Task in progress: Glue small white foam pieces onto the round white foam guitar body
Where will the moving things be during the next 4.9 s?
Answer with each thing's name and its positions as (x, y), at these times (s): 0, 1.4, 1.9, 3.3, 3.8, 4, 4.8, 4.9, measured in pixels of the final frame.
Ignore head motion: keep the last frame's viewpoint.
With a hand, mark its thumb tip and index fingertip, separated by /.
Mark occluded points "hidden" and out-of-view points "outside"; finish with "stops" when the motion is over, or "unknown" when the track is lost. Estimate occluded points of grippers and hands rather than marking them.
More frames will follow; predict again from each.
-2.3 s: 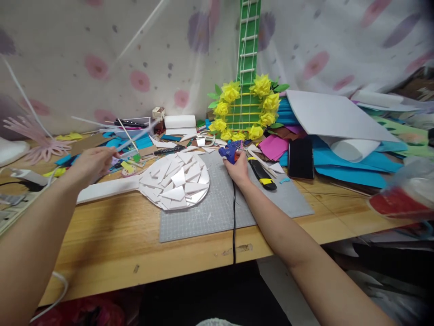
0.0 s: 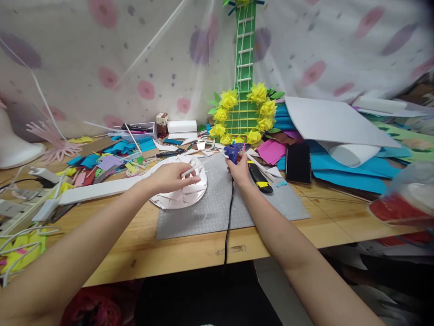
blue hot glue gun: (233, 152) (217, 164) (217, 165) (225, 157) (219, 163) (217, 165) (219, 162) (220, 161)
long white foam sliver: (188, 172) (181, 158) (182, 155) (194, 167) (190, 167) stops
left hand: (197, 174)/(192, 178) (181, 147)/(182, 149) (180, 145)/(182, 147) (198, 156)/(198, 159) (195, 153)/(195, 156) stops
right hand: (228, 158)/(237, 155) (212, 167)/(214, 175) (212, 170)/(216, 176) (218, 160)/(222, 167) (214, 169)/(219, 174) (212, 172)/(219, 177) (213, 170)/(219, 175) (214, 167)/(219, 173)

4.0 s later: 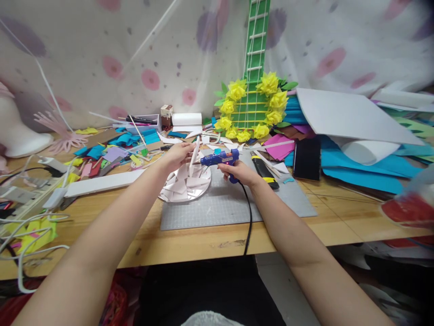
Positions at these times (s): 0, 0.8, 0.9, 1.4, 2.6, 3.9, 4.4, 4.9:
blue hot glue gun: (222, 158) (224, 156) (225, 155) (222, 160) (243, 145) stops
left hand: (198, 144)/(199, 148) (198, 145)/(199, 148) (199, 147)/(200, 149) (199, 146)/(198, 149) (194, 164)/(198, 168) (192, 161)/(185, 151) (192, 161)/(184, 143) (200, 169)/(188, 144)
right hand: (217, 166)/(224, 171) (218, 163)/(223, 169) (219, 161)/(224, 166) (217, 166)/(222, 170) (241, 143)/(237, 151) stops

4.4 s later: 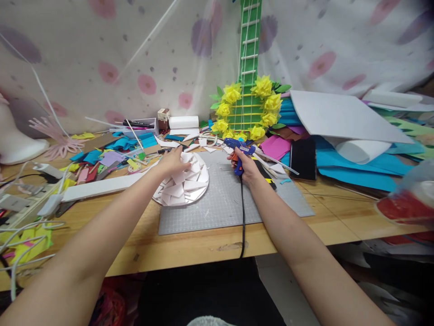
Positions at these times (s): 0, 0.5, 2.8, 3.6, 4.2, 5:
blue hot glue gun: (238, 148) (238, 149) (240, 150) (219, 157) (217, 161) (224, 154)
tapered white foam piece: hidden hidden hidden (184, 153) (184, 153) (194, 165)
left hand: (190, 164)/(182, 146) (198, 172)/(185, 147) (202, 153)/(196, 144) (181, 149)/(183, 148) (183, 150)/(185, 149) (197, 160)/(196, 163)
right hand: (235, 147)/(232, 154) (235, 147)/(232, 155) (235, 148)/(233, 155) (214, 162)/(213, 168) (212, 165)/(214, 170) (219, 157)/(220, 164)

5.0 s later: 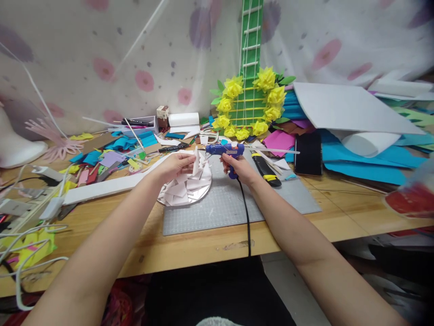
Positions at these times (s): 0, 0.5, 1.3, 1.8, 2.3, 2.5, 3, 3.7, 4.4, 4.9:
blue hot glue gun: (227, 151) (226, 152) (225, 156) (223, 157) (226, 153) (223, 157) (222, 159) (242, 144) (241, 147) (238, 149)
tapered white foam piece: (196, 163) (194, 160) (188, 153) (190, 153) (194, 162) (193, 157) (189, 155) (193, 147) (171, 150) (149, 177)
left hand: (199, 158)/(198, 161) (195, 155)/(195, 159) (186, 148)/(187, 151) (189, 150)/(190, 152) (197, 158)/(196, 160) (194, 154)/(194, 157) (191, 151)/(190, 153) (194, 153)/(189, 150) (165, 155)/(169, 148) (145, 183)/(155, 182)
right hand: (222, 154)/(223, 161) (220, 156)/(224, 163) (220, 160)/(221, 168) (218, 162)/(223, 169) (220, 157)/(223, 163) (218, 163)/(223, 168) (218, 164)/(224, 170) (238, 142)/(235, 152) (236, 145)/(235, 153) (233, 147)/(233, 154)

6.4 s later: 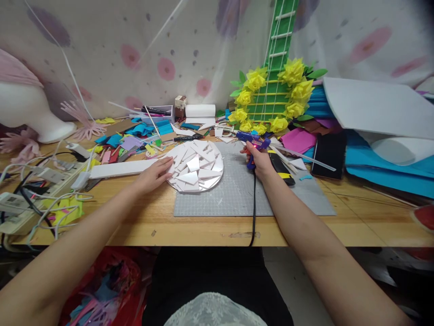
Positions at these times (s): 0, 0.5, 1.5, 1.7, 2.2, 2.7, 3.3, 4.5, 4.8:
blue hot glue gun: (252, 143) (252, 143) (251, 143) (252, 142) (252, 142) (256, 141) (261, 140) (238, 148) (235, 148)
left hand: (172, 173)/(175, 160) (173, 175)/(170, 150) (166, 152)/(166, 142) (178, 153)/(174, 145) (178, 153)/(174, 147) (186, 141)/(184, 135) (224, 143)/(225, 140) (198, 140)/(204, 143) (199, 132)/(205, 141)
right hand: (246, 141)/(245, 149) (246, 142)/(245, 149) (245, 142)/(244, 149) (246, 141)/(245, 148) (246, 141)/(245, 149) (251, 137)/(248, 146) (258, 135)/(253, 144) (231, 152)/(232, 157) (228, 154)/(230, 158)

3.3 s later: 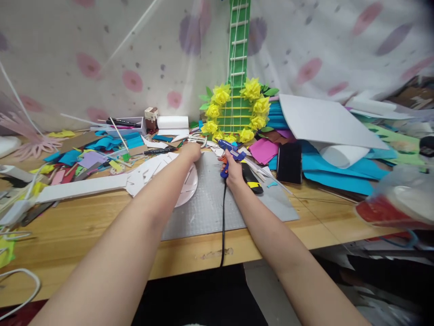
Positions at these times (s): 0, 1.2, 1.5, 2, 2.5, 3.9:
blue hot glue gun: (231, 152) (207, 162) (205, 163) (203, 165) (206, 163) (207, 163)
left hand: (199, 155)/(200, 152) (167, 155)/(174, 159) (168, 148)/(176, 156) (171, 147)/(175, 156) (177, 151)/(180, 160) (175, 152)/(179, 162)
right hand: (227, 148)/(224, 156) (200, 167)/(203, 172) (198, 169)/(202, 172) (198, 172)/(202, 176) (199, 169)/(205, 174) (200, 169)/(208, 174)

